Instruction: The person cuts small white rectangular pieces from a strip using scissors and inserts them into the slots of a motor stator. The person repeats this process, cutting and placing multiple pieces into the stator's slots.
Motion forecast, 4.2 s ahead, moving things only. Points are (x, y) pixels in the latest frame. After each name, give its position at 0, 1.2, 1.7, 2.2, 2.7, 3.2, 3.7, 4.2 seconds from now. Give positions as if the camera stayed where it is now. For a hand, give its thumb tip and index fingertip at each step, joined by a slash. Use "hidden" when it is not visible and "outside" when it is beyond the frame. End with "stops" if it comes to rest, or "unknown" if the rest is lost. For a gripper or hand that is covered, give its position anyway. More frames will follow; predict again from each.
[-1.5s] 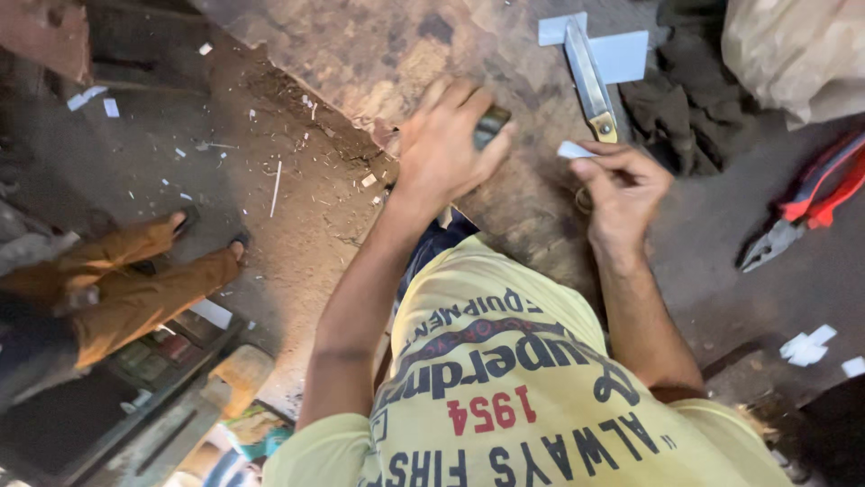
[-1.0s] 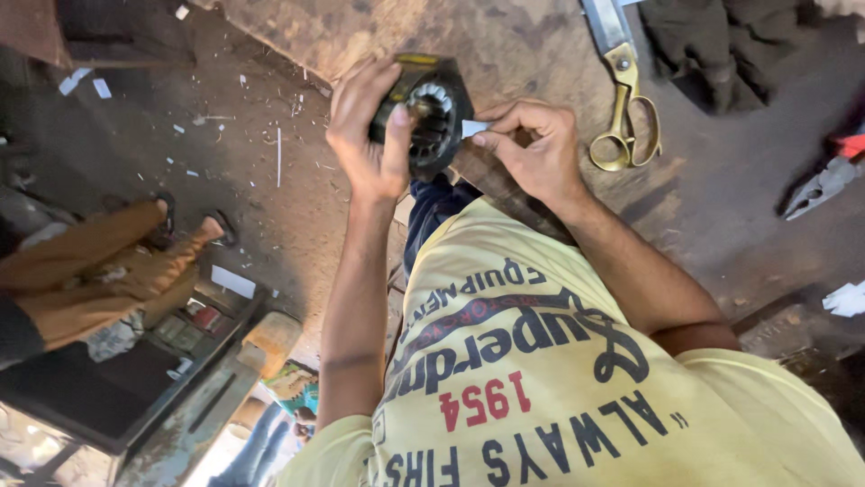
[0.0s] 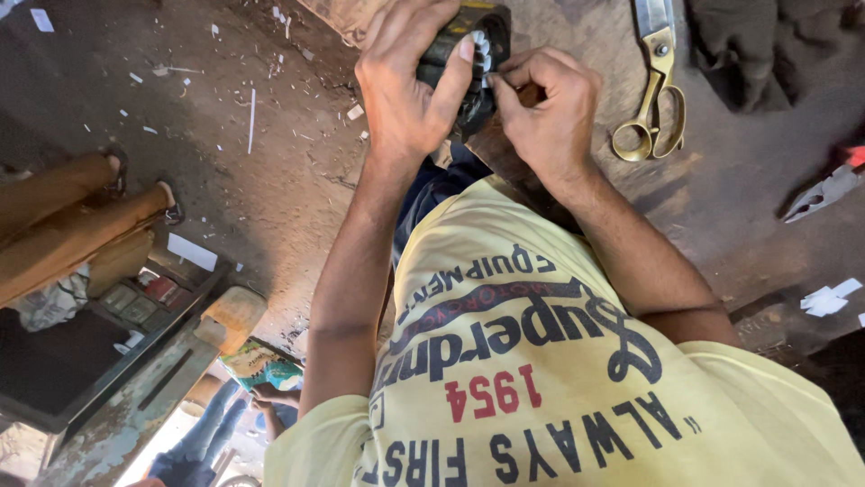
dark metal motor stator: (462, 65) (453, 76) (460, 59) (468, 38) (479, 12) (479, 12) (479, 12) hidden
small white insulation piece: (487, 80) (489, 84) (492, 73) (556, 86) (612, 51) (580, 77) (578, 103) (610, 42)
left hand: (465, 46)/(451, 6) (458, 45)/(448, 34) unknown
right hand: (496, 77)/(512, 87) (501, 88)/(507, 87) (501, 85)/(506, 81) (540, 98)/(552, 74) (632, 52)/(653, 33) (582, 99)/(599, 77) (573, 113)/(596, 99) (616, 51)/(624, 49)

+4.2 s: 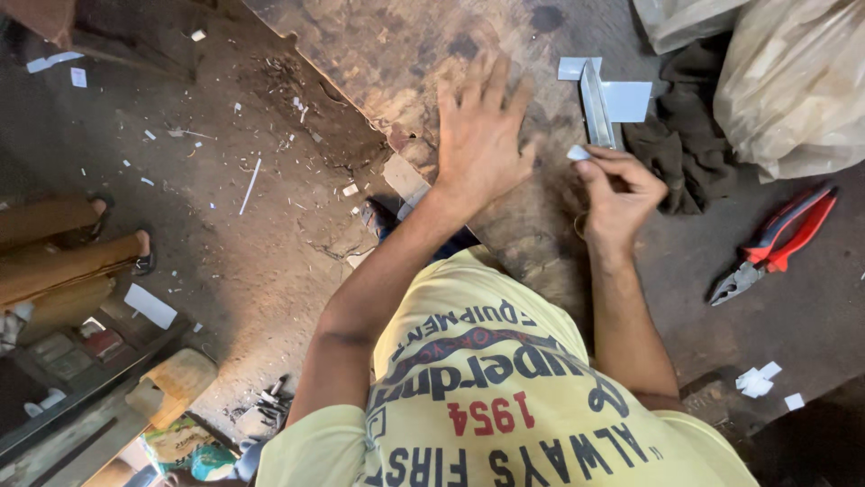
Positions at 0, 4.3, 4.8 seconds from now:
small white insulation piece: (578, 153) (488, 161) hidden
right hand: (583, 160)/(588, 159) (491, 171)/(494, 162) (489, 166)/(499, 167)

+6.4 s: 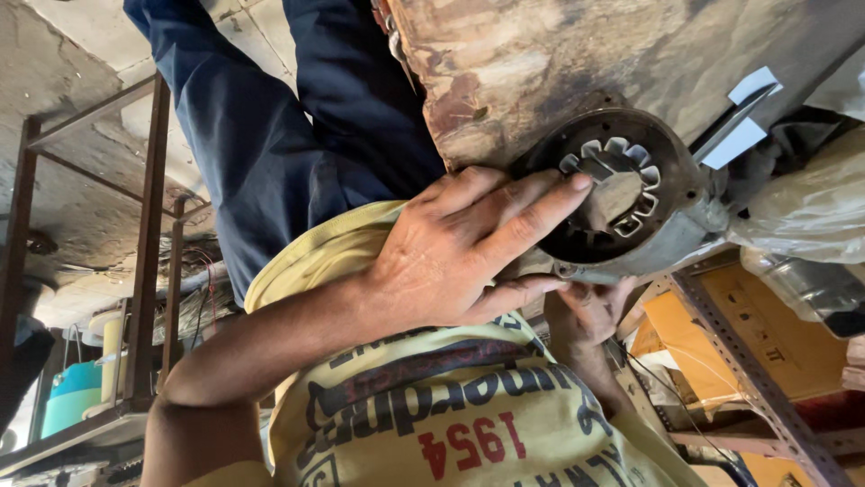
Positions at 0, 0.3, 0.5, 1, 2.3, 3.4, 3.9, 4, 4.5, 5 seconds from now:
dark metal motor stator: (615, 187) (669, 236) outside (753, 415) outside stops
brass-handled scissors: (723, 131) (723, 131) (723, 131) (723, 131) (723, 131) (723, 131) (723, 131) (723, 131) (646, 183) (559, 237)
narrow white insulation piece: (753, 85) (753, 85) (753, 85) hidden (533, 139) (522, 175) (533, 182) (536, 184) (561, 182) (601, 168)
wide white insulation strip: (734, 143) (734, 143) (734, 143) hidden (756, 161) (621, 237) (625, 251) (629, 249) (666, 273) (727, 281)
left hand: (558, 289)/(565, 181) (569, 295)/(604, 189) (611, 318)/(710, 244) (659, 247)/(715, 135) (573, 264)/(611, 231) (602, 285)/(619, 266) (608, 291)/(613, 280) (613, 295)/(615, 286) (643, 320)/(645, 318) (686, 328)/(687, 326)
right hand: (565, 284)/(612, 221) (565, 280)/(629, 225) (765, 206)/(808, 186) (796, 168)/(821, 166) (784, 217)/(810, 218) (656, 297)/(679, 282) (664, 318)/(685, 298) (677, 319)/(698, 299) (621, 271)/(646, 260) (560, 352)/(528, 287)

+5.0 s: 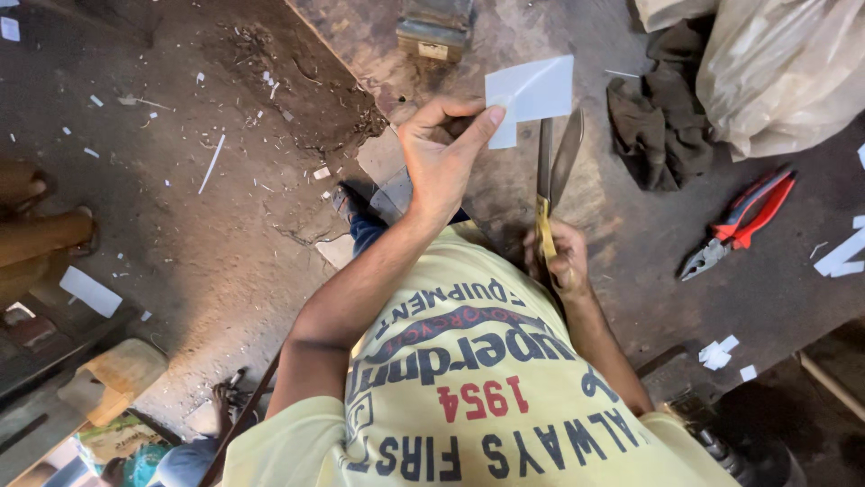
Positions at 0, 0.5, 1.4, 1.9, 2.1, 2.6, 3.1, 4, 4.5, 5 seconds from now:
dark metal motor stator: (435, 24) (435, 24) (435, 24) (435, 24) (435, 24) (435, 24) (435, 24) (435, 24) (478, 1) (472, 34)
brass-handled scissors: (545, 203) (526, 191) (526, 183) (524, 190) (523, 192) (527, 190) (551, 178) (591, 122) stops
narrow white insulation piece: (501, 129) (510, 138) (518, 146) (516, 136) (514, 136) (524, 134) (536, 115) hidden hidden outside
wide white insulation strip: (530, 89) (545, 99) (553, 109) (551, 115) (551, 115) (558, 112) (594, 87) stops
small white insulation piece: hidden hidden hidden hidden hidden hidden (538, 106) (570, 131) (550, 143) (512, 132)
left hand: (493, 115)/(483, 110) (504, 128)/(494, 125) (511, 139)/(504, 135) (511, 127)/(499, 110) (511, 121)/(497, 105) (518, 122)/(507, 112) (536, 105)/(531, 95) (470, 61)/(496, 26) (465, 37)/outside (471, 90)/outside
right hand: (560, 265)/(527, 242) (539, 251)/(514, 230) (506, 236)/(520, 232) (506, 237)/(521, 235) (505, 238)/(518, 235) (504, 231)/(521, 237) (532, 206)/(546, 226) (578, 147)/(584, 135) (541, 156)/(552, 138) (510, 146)/(517, 134)

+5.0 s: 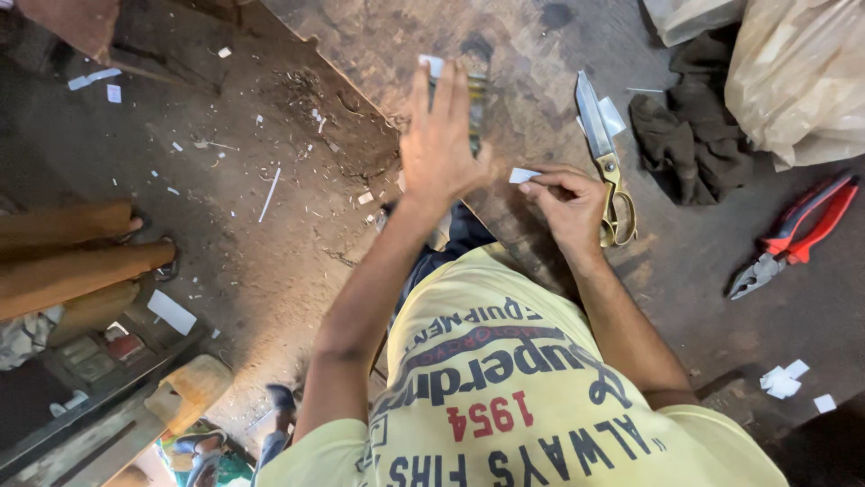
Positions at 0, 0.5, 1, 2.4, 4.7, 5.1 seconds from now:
dark metal motor stator: (462, 111) (494, 144) (494, 147) (475, 160) (494, 161) (462, 171)
narrow white insulation piece: (431, 65) (477, 101) hidden hidden hidden (421, 149)
small white insulation piece: (524, 176) (542, 194) (542, 184) hidden hidden hidden
left hand: (479, 144)/(457, 67) (543, 193)/(498, 101) (516, 157)/(500, 100) (479, 150)/(468, 123) (508, 166)/(485, 130) (469, 226)/(415, 153)
right hand: (524, 189)/(530, 178) (550, 201)/(557, 193) (548, 190)/(552, 185) (493, 174)/(499, 175) (508, 174)/(516, 155) (557, 235)/(577, 194)

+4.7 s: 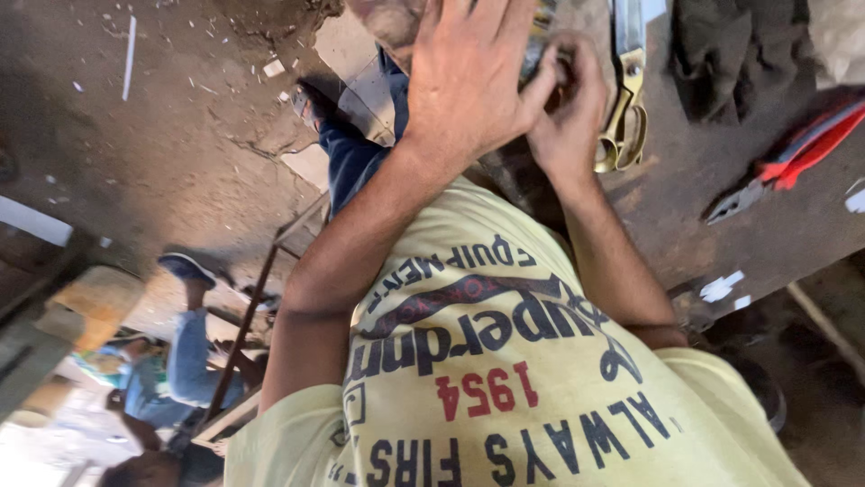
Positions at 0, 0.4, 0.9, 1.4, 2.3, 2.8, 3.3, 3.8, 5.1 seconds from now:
dark metal motor stator: (530, 47) (494, 62) (473, 35) (521, 40) stops
brass-handled scissors: (630, 70) (630, 70) (630, 70) (630, 70) (680, 43) (740, 44) (785, 97) (785, 97) (716, 114)
narrow white insulation piece: hidden (422, 12) outside (437, 102) (508, 126) (508, 130) (508, 118) (607, 132) (629, 101)
wide white insulation strip: (651, 8) (651, 8) (651, 8) (651, 8) (651, 8) (651, 8) (512, 129) (640, 96) (670, 46)
left hand: (549, 58)/outside (491, 150)/(414, 19) (461, 130)/(401, 1) (427, 114)/(425, 87) (506, 117)/(511, 95) (506, 122)/(510, 95) (500, 113)/(500, 84) (599, 125)/(608, 107) (619, 89)/(614, 71)
right hand: (531, 64)/(548, 35) (569, 150)/(606, 100) (557, 136)/(567, 110) (628, 66)/(652, 31) (630, 33)/outside (695, 10)/outside (504, 167)/(489, 140) (655, 113)/(674, 99) (680, 142)/(682, 154)

